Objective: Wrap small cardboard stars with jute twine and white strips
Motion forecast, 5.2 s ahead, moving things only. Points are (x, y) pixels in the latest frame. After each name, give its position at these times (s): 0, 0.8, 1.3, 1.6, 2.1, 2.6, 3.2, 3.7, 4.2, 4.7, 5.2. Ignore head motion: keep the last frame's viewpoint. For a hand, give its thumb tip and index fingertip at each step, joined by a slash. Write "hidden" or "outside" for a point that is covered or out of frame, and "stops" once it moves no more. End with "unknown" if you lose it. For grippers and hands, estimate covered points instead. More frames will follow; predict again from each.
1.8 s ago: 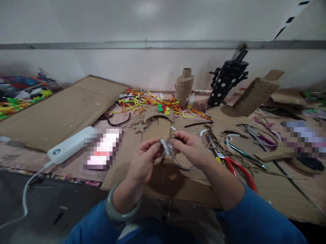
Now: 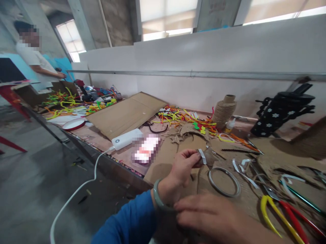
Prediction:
small cardboard star with white strip: (205, 158) (213, 164) (213, 161) (216, 162) (215, 166) (213, 164) (210, 167) (210, 166) (204, 161) (211, 164) (211, 167)
left hand: (206, 152)/(200, 155) (209, 157)/(207, 161) (213, 161)/(210, 163) (214, 162)/(211, 161) (212, 167)/(210, 165) (215, 165)/(208, 162) (210, 166)/(214, 165) (213, 165)/(217, 169) (211, 159)/(211, 162) (211, 162)/(213, 161) (213, 166)/(216, 163)
right hand: outside/(199, 233) (218, 156)/(214, 165) (218, 158)/(213, 162) (220, 160)/(222, 159) (220, 162)/(220, 160) (222, 163)/(220, 160) (215, 163)/(213, 165) (217, 164)/(213, 164) (207, 148)/(200, 143) (218, 162)/(215, 161) (215, 162)/(211, 160)

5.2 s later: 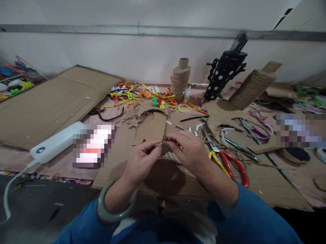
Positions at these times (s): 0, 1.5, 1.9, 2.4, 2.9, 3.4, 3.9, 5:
right hand: (167, 141)/(164, 139) (169, 140)/(166, 141) (168, 141)/(165, 141) (167, 142)/(165, 141) (167, 142)/(165, 141) (168, 141)/(165, 141) (170, 140)/(166, 140) (169, 141)/(167, 146)

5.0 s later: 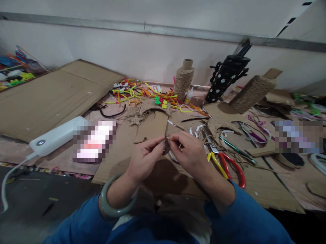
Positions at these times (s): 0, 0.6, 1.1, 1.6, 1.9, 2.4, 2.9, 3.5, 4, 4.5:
small cardboard star with white strip: (167, 144) (164, 146) (164, 146) (165, 146) (164, 145) (165, 143) (166, 144) (171, 142) (171, 150) (168, 145)
left hand: (166, 144)/(169, 137) (166, 144)/(164, 145) (165, 144)/(164, 144) (166, 143)/(165, 144) (165, 143)/(163, 145) (163, 140)/(160, 140) (165, 139)/(163, 141) (168, 144)/(165, 142) (171, 146)/(166, 143) (168, 142)/(164, 141)
right hand: (171, 140)/(169, 145) (168, 144)/(165, 147) (169, 143)/(166, 146) (170, 143)/(167, 147) (169, 143)/(166, 147) (174, 136)/(170, 130) (174, 137)/(170, 135) (173, 141)/(170, 139) (174, 147)/(169, 139) (174, 141)/(172, 130)

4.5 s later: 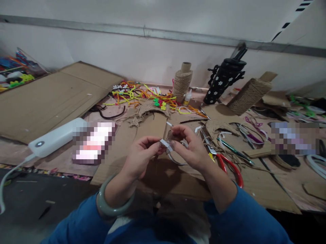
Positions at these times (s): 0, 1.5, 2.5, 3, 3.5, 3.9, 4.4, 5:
small cardboard star with white strip: (166, 146) (165, 144) (164, 144) (164, 143) (164, 143) (168, 141) (165, 143) (167, 134)
left hand: (166, 144)/(163, 142) (163, 144)/(163, 143) (163, 145)/(165, 143) (162, 144)/(163, 143) (163, 142)/(162, 141) (163, 141)/(160, 139) (157, 137)/(158, 140) (166, 142)/(165, 141)
right hand: (172, 142)/(171, 132) (167, 142)/(165, 144) (166, 143)/(165, 144) (167, 142)/(165, 144) (170, 141)/(167, 143) (174, 137)/(170, 135) (173, 138)/(168, 140) (173, 137)/(172, 138)

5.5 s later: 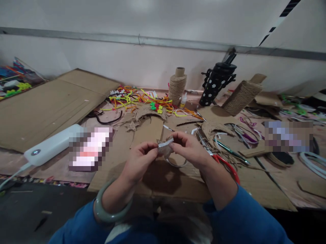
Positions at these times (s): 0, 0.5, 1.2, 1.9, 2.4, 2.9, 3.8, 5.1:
right hand: (170, 145)/(168, 142) (169, 147)/(168, 144) (166, 146)/(164, 142) (166, 145)/(162, 144) (164, 146)/(164, 148) (164, 146)/(165, 148) (164, 144)/(162, 137) (168, 141)/(164, 141)

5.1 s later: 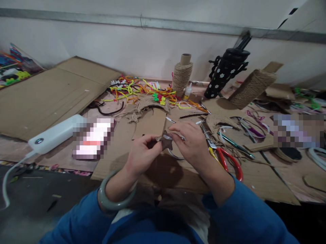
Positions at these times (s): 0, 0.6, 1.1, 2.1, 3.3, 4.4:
left hand: (163, 143)/(166, 141) (163, 142)/(166, 140) (162, 141)/(165, 140) (162, 138)/(162, 138) (160, 134)/(159, 135) (165, 139)/(164, 135)
right hand: (171, 132)/(167, 132) (168, 137)/(167, 140) (169, 136)/(168, 141) (168, 137)/(167, 141) (173, 131)/(170, 128) (171, 137)/(168, 133)

